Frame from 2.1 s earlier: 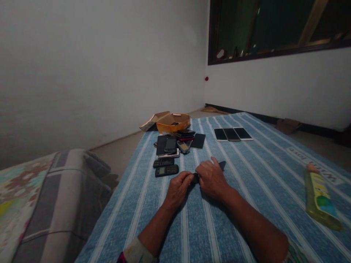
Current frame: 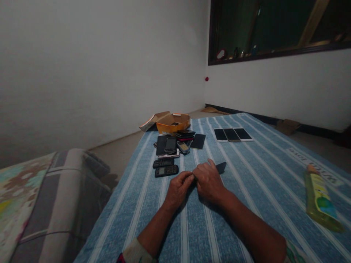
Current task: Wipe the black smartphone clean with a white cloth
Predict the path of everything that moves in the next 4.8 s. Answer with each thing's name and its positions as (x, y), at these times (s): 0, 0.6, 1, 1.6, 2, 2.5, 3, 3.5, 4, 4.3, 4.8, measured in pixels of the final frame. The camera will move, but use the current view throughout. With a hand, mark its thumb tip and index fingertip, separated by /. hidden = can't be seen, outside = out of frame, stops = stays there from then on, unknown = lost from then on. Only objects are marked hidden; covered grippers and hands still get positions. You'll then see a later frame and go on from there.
black smartphone: (210, 173) (205, 176) (205, 175) (206, 170) (207, 167) stops
white cloth: hidden (209, 172) (218, 168) (225, 162) (225, 158) (200, 170) (193, 171) (196, 171) (207, 166) (213, 164) (222, 162)
left hand: (193, 177)/(196, 177) (193, 179)/(195, 184) (191, 178)/(193, 185) (192, 167)/(192, 180) (194, 166)/(196, 177) (195, 171)/(198, 177) (194, 172)/(194, 166) (196, 170)/(198, 167) (196, 168)/(200, 170) stops
right hand: (196, 177)/(194, 179) (212, 174)/(208, 176) (221, 168)/(218, 172) (224, 163)/(220, 166) (224, 159)/(220, 157) (207, 172)/(197, 169) (200, 175)/(191, 174) (202, 171)/(195, 171) (210, 165)/(208, 168) (215, 162)/(215, 167) (221, 159)/(219, 162)

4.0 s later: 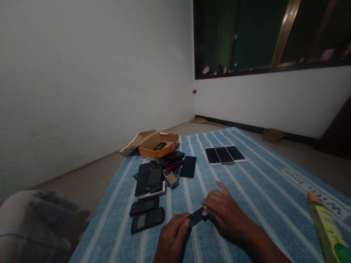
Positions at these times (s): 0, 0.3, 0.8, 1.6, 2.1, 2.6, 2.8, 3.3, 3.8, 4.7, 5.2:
black smartphone: (203, 213) (204, 213) (205, 212) (206, 209) (207, 207) (209, 207) (210, 207) (211, 207) (209, 208) stops
white cloth: (205, 211) (212, 207) (223, 204) (226, 200) (231, 184) (191, 212) (191, 210) (195, 213) (200, 207) (208, 195) (193, 206)
left hand: (190, 220)/(195, 218) (191, 223)/(195, 219) (190, 222)/(195, 219) (190, 213)/(193, 221) (192, 214)/(195, 224) (192, 217)/(193, 209) (193, 216)/(192, 204) (194, 216)/(199, 209) (194, 214)/(199, 211) (192, 212)/(196, 209) (193, 213)/(191, 199)
right hand: (207, 209)/(206, 214) (213, 205)/(214, 211) (221, 200)/(218, 203) (224, 195)/(219, 192) (232, 180)/(230, 179) (197, 217)/(191, 221) (196, 218)/(189, 219) (200, 212)/(197, 219) (204, 207)/(202, 210) (210, 194)/(209, 199) (198, 209)/(195, 212)

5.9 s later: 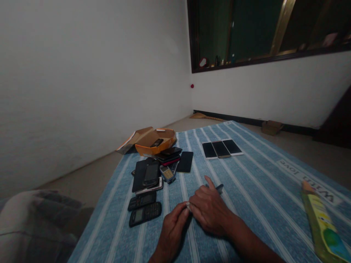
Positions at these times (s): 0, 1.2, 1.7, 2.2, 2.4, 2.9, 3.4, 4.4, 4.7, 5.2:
white cloth: (189, 207) (189, 206) (188, 206) (188, 205) (188, 205) (189, 205) (189, 205) (191, 200) (188, 200) (196, 197)
left hand: (189, 210)/(194, 204) (189, 208)/(190, 220) (188, 209)/(187, 216) (189, 207)/(192, 216) (188, 208)/(190, 212) (189, 207)/(190, 219) (188, 208)/(189, 218) (191, 206)/(192, 198) (189, 206)/(189, 195) (189, 205)/(190, 195)
right hand: (192, 205)/(194, 211) (194, 206)/(189, 208) (194, 206)/(188, 208) (194, 207)/(189, 209) (194, 206)/(189, 209) (194, 207)/(188, 208) (194, 206)/(189, 208) (198, 199)/(192, 203) (196, 203)/(190, 206) (202, 196)/(195, 199)

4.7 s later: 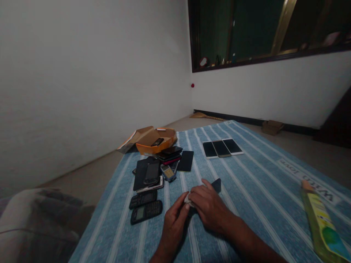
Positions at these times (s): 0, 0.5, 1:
white cloth: (188, 199) (197, 195) (213, 183)
left hand: (190, 204)/(190, 194) (190, 203)/(190, 194) (190, 203)/(193, 200)
right hand: (197, 201)/(190, 204) (202, 194)/(196, 197) (214, 182)/(211, 187)

